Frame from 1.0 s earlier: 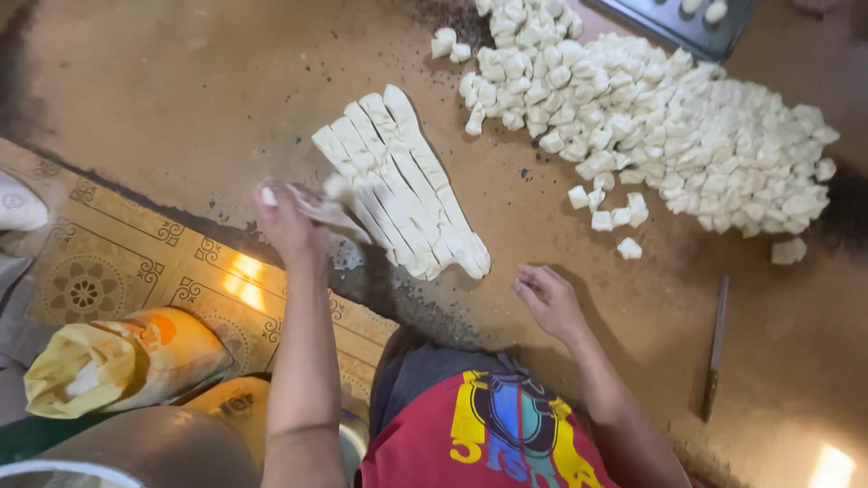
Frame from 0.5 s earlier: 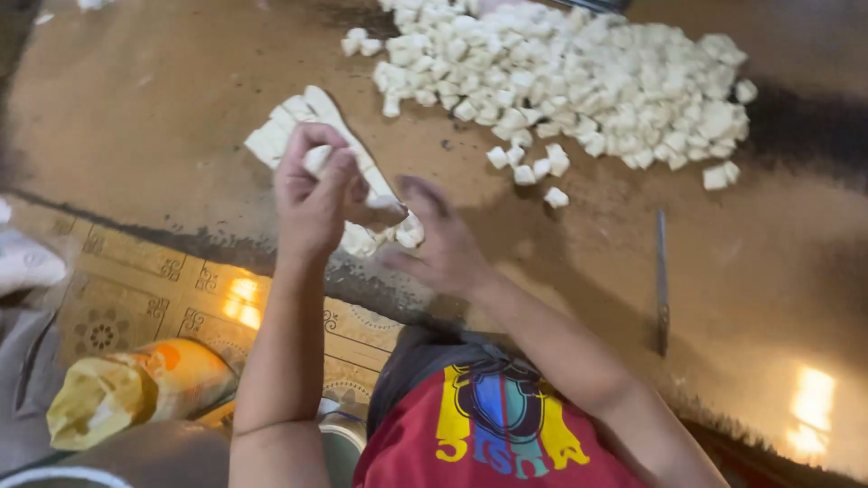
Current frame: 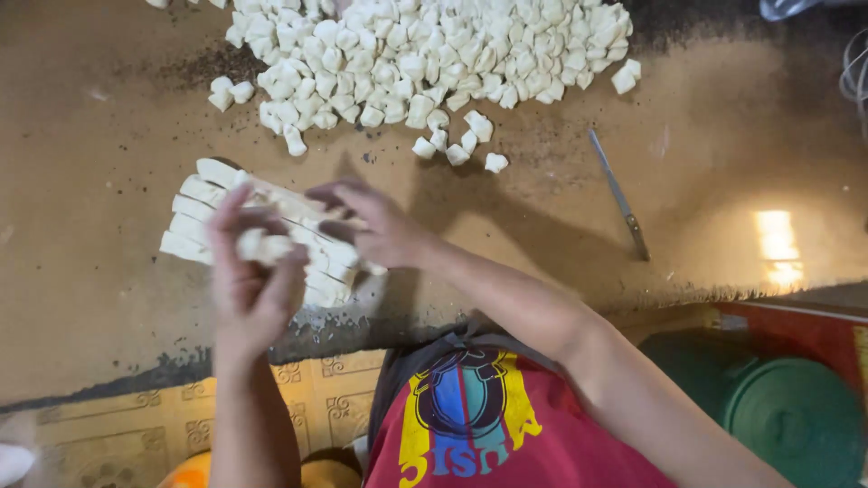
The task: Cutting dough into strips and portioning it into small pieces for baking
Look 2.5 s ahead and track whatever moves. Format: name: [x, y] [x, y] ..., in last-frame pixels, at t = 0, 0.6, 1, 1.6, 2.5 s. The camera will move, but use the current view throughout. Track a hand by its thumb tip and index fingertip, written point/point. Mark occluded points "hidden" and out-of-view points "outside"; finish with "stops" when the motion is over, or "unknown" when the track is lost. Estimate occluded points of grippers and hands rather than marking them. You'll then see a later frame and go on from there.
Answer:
dough strip: [267, 248] [457, 239] [465, 245] [467, 232] [474, 232]
long dough strip: [292, 205] [317, 203] stops
left hand: [303, 258]/[246, 189] [457, 246]/[464, 211] [479, 272]/[476, 268] [469, 243]/[464, 243] [455, 253]/[476, 206]
right hand: [320, 244]/[307, 201] [452, 245]/[451, 223] [483, 237]/[491, 232] [457, 223]/[472, 215] [471, 244]/[480, 218]

